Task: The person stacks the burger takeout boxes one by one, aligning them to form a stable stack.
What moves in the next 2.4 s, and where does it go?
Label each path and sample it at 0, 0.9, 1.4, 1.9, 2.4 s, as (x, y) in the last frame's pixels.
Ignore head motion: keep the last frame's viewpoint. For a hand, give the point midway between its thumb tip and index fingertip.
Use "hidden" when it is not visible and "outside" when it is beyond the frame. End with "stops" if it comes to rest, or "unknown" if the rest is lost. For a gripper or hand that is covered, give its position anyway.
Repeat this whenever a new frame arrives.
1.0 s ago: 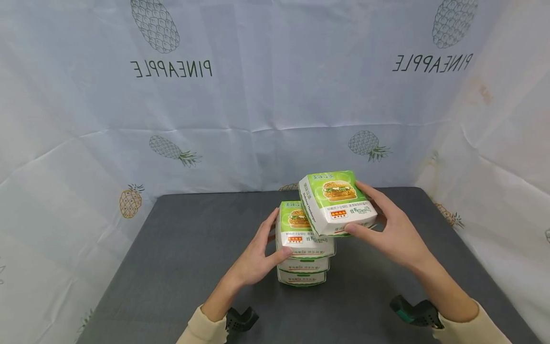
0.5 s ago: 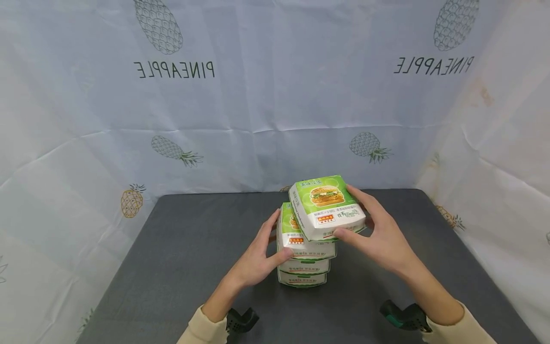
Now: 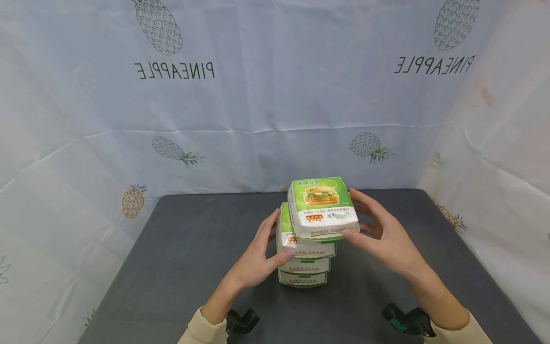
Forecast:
green and white burger box: (323, 208) (317, 210) (312, 209) stops
left hand: (285, 231) (288, 217) (288, 214) stops
right hand: (350, 213) (342, 214) stops

